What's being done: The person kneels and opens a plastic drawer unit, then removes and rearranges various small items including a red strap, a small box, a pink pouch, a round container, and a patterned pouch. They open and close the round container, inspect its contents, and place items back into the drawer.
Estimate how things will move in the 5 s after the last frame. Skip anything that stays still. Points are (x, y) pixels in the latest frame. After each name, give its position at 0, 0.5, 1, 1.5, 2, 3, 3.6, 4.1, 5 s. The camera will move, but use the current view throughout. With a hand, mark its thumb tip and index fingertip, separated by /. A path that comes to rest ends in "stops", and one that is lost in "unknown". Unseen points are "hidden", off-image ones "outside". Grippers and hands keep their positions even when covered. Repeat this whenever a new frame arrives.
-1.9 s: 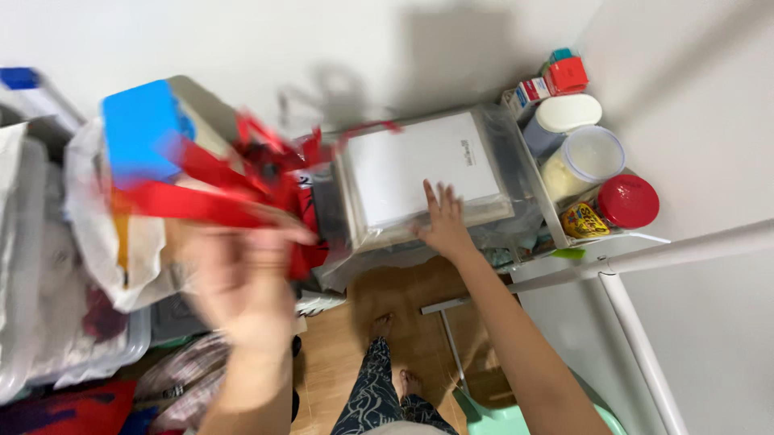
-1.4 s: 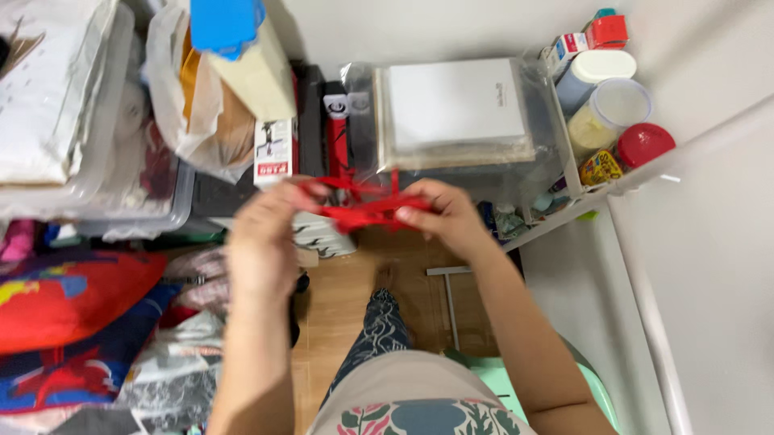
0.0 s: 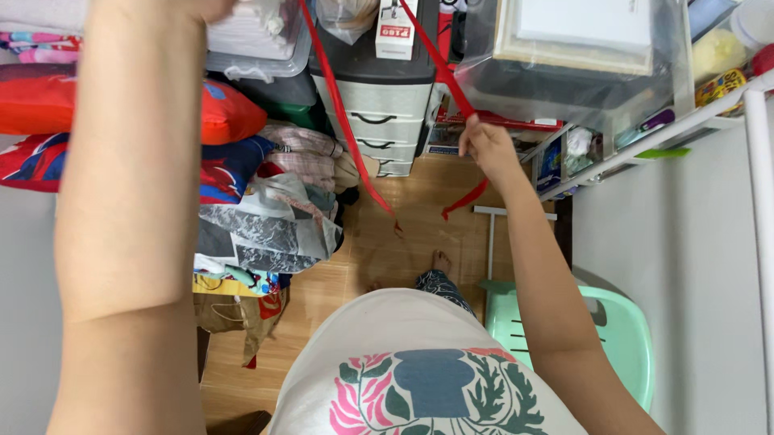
red ribbon: (443, 73) (314, 75) (399, 102) (394, 80) (388, 41) (552, 47) (503, 89) (454, 166) (511, 137)
left hand: outside/(324, 5) outside/(335, 15) (388, 6)/(382, 33) (423, 7)/(406, 28) unknown
right hand: (473, 116)/(465, 153) (456, 181)/(455, 188) (402, 74)/(396, 84) (381, 63)/(358, 67) (467, 112)/(473, 136) outside (672, 56)/(652, 75) (472, 129)/(467, 114) (598, 89)/(579, 122)

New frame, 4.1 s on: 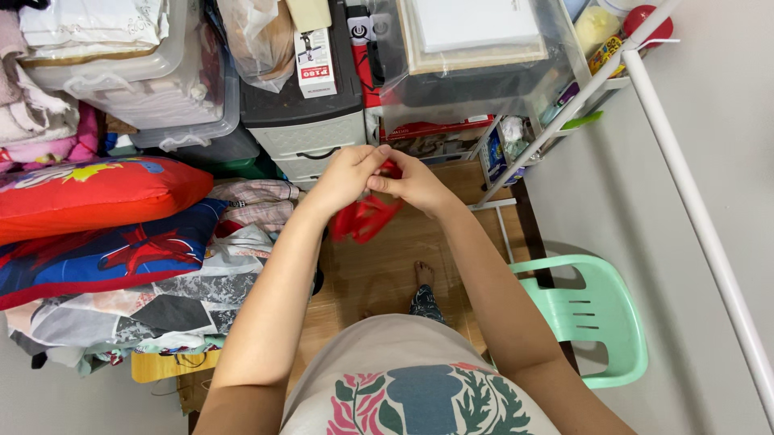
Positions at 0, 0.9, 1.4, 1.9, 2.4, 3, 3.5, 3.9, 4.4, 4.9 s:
red ribbon: (365, 215) (405, 181) (428, 245) (407, 167) (387, 204) (384, 201) (385, 205) (387, 206) (390, 190) (382, 194)
left hand: (386, 149)/(378, 177) (385, 193)/(378, 213) (386, 204)/(374, 206) (377, 199)/(376, 198) (378, 187)/(381, 188) (370, 176)/(379, 187) (383, 204)/(384, 181) (379, 200)/(376, 189) (396, 202)/(383, 185) (377, 186)/(382, 180)
right hand: (369, 179)/(368, 162) (465, 125)/(458, 156) (393, 192)/(391, 214) (440, 152)/(421, 155) (389, 191)/(382, 208) (382, 201)/(385, 180) (396, 194)/(394, 193) (402, 194)/(394, 196) (403, 177)/(398, 182) (394, 188)/(395, 186)

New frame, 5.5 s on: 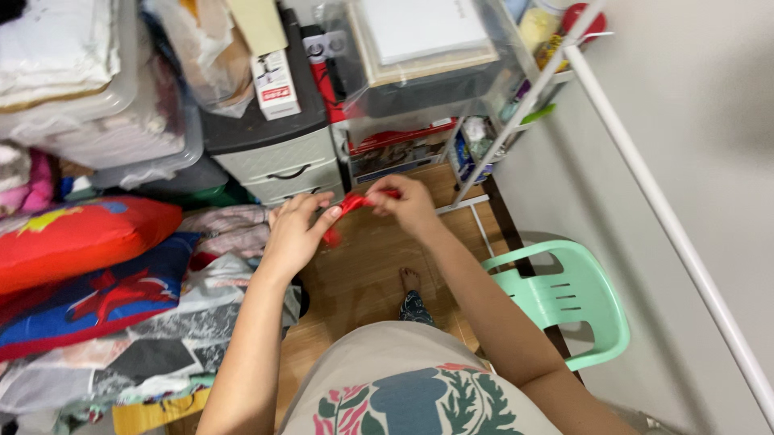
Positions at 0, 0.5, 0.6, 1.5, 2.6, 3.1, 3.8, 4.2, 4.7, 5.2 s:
red ribbon: (352, 203) (348, 223) (350, 218) (309, 201) (374, 253) (392, 230) (381, 227) (375, 225) (375, 229) (334, 271)
white plastic drawer: hidden hidden hidden hidden (336, 223) (336, 223) (349, 225) stops
left hand: (335, 212)/(331, 198) (352, 215)/(352, 220) (352, 211)/(350, 213) (308, 203)/(300, 203) (310, 252)/(315, 238) (309, 245)/(300, 231) (311, 244)/(305, 238) (312, 247)/(305, 243) (311, 254)/(305, 248) (309, 263)/(305, 254)
right hand: (372, 196)/(372, 194) (368, 211)/(368, 198) (375, 209)/(375, 189) (405, 207)/(400, 204) (367, 242)/(373, 239) (379, 226)/(378, 224) (367, 238)/(360, 236) (361, 234)/(355, 231) (359, 237)/(357, 234) (327, 255)/(322, 252)

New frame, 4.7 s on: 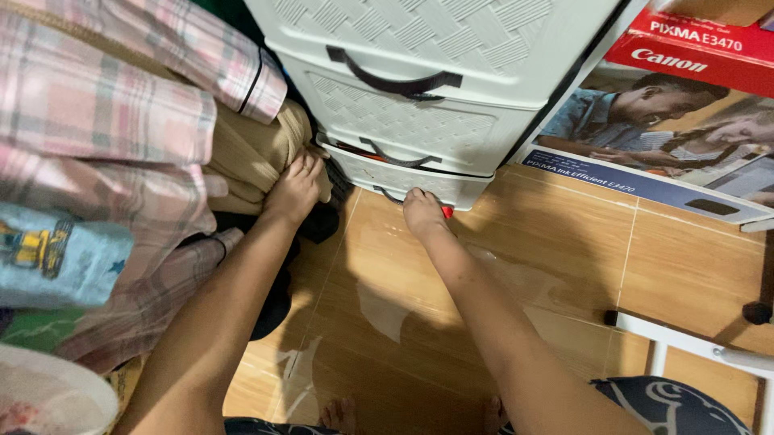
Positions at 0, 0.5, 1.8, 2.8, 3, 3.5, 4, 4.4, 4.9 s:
red ribbon: (446, 211) (333, 245) (302, 284) (506, 239) (446, 239) (410, 194) (433, 211) (432, 234) (432, 258)
white plastic drawer: (403, 184) (402, 190) (402, 190) (385, 229) (385, 243) stops
small white and teal box: hidden hidden hidden (378, 212) (378, 212) (378, 212) (378, 212) (378, 212) (367, 186)
khaki garment: (258, 155) (259, 165) (248, 267) (229, 234) stops
left hand: (309, 191)/(307, 175) (295, 204)/(299, 186) (248, 185)/(241, 162) (371, 242)/(377, 234) (368, 250)/(366, 240) (380, 179)/(374, 191) (440, 210)/(434, 194) (439, 248)/(432, 252) (386, 216)/(393, 211)
right hand: (411, 210)/(411, 203) (337, 210)/(333, 200) (264, 251)/(267, 227) (456, 205)/(474, 205) (420, 205)/(435, 199) (408, 190)/(398, 165) (439, 197)/(443, 182) (426, 203)/(423, 181) (389, 166)/(385, 177)

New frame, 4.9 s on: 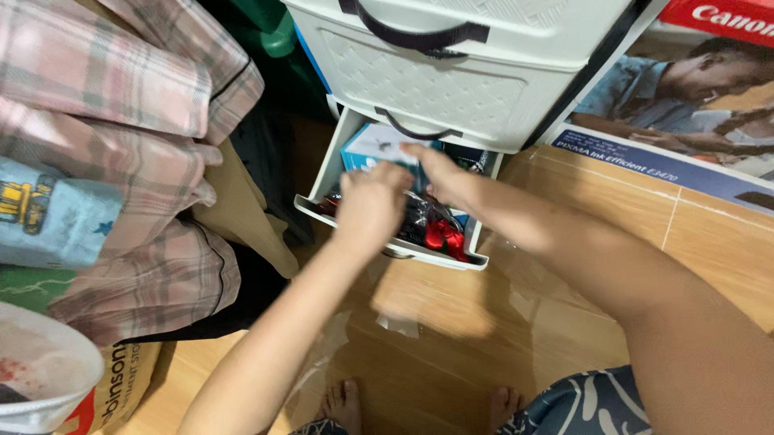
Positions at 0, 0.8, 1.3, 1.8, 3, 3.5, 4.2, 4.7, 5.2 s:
small white and teal box: (381, 150) (569, 277) (527, 280) stops
lilac plush pouch: hidden hidden hidden hidden hidden hidden (421, 134) (442, 138) (431, 154)
left hand: (400, 193)/(408, 189) (378, 222)/(394, 170) (355, 222)/(374, 175) (361, 205)/(385, 187) (421, 241)/(427, 201) (407, 162)/(393, 142) (421, 144)/(391, 113) (438, 150)/(417, 126) (418, 177)/(410, 175)
right hand: (404, 145)/(399, 158) (581, 247)/(557, 226) (525, 225)/(511, 204) (460, 178)/(455, 177) (439, 209)/(445, 208) (461, 196)/(478, 191) (467, 199)/(481, 204) (465, 200)/(476, 205) (454, 198)/(465, 132)

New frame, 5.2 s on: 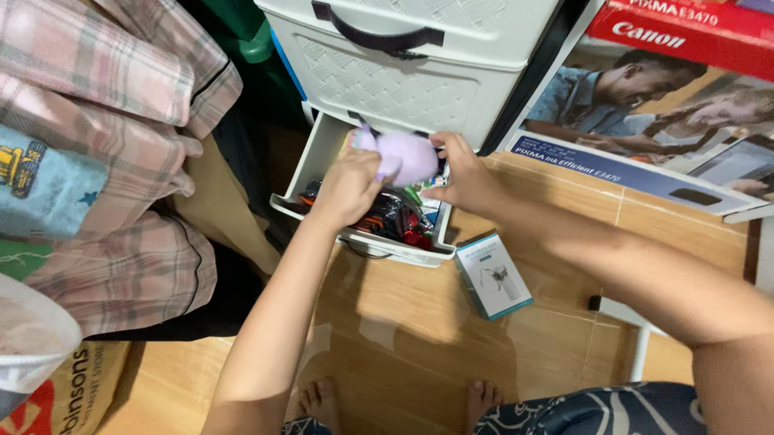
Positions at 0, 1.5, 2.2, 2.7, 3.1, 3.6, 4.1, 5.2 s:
small white and teal box: (492, 275) (492, 275) (492, 275) (492, 275) (492, 275) (492, 275) (492, 275) (483, 149)
lilac plush pouch: (400, 156) (354, 176) (464, 197) (457, 200) (349, 188) (372, 168) hidden (345, 139)
cartoon figure keychain with green clip: (420, 191) (406, 198) (451, 178) (449, 162) (349, 137) hidden hidden hidden
left hand: (388, 176)/(382, 175) (374, 192)/(346, 145) (489, 221)/(430, 137) (482, 220)/(436, 153) (352, 165)/(356, 153) (377, 151)/(356, 134) (385, 133)/(375, 113) (421, 158)/(404, 110)
right hand: (424, 198)/(432, 139) (400, 171)/(400, 165) (441, 140)/(461, 143) (461, 81)/(466, 102) (453, 151)/(448, 151) (443, 194)/(426, 180) (435, 196)/(434, 192) (493, 210)/(513, 113)

